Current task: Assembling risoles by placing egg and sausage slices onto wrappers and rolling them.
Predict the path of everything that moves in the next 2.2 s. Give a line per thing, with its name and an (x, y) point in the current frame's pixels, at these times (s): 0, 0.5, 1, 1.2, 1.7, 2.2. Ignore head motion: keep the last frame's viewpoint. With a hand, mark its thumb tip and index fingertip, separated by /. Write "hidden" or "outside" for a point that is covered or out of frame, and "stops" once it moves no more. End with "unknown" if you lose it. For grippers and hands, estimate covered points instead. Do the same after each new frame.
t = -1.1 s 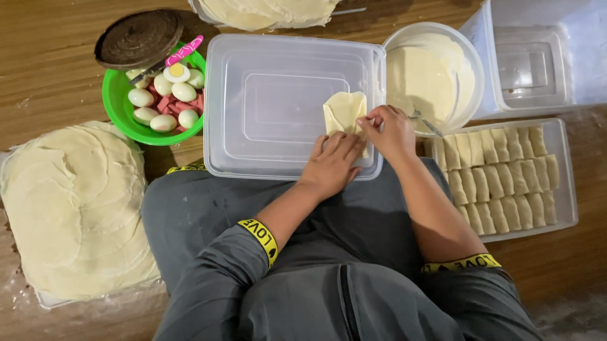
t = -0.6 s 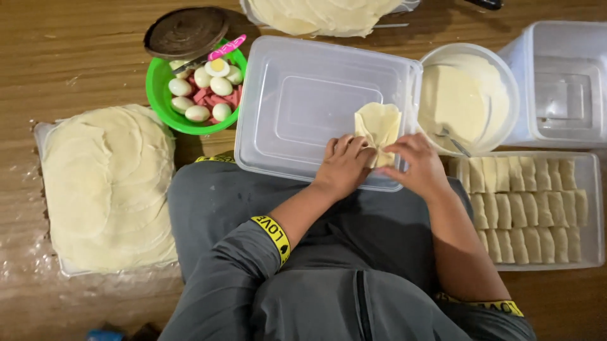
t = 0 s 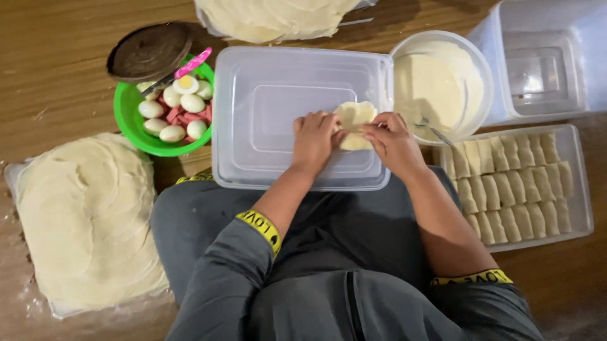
pale filled risole wrapper: (355, 127) (360, 117) (359, 120) (363, 110) (363, 102) (378, 141)
left hand: (348, 135)/(340, 129) (345, 117)/(340, 108) (344, 127)/(343, 116) (345, 108)/(342, 102) (354, 125)/(367, 99) (337, 116)/(388, 121)
right hand: (367, 138)/(363, 134) (374, 116)/(370, 115) (371, 131)/(368, 116) (381, 111)/(377, 104) (367, 108)/(371, 86) (384, 180)/(410, 128)

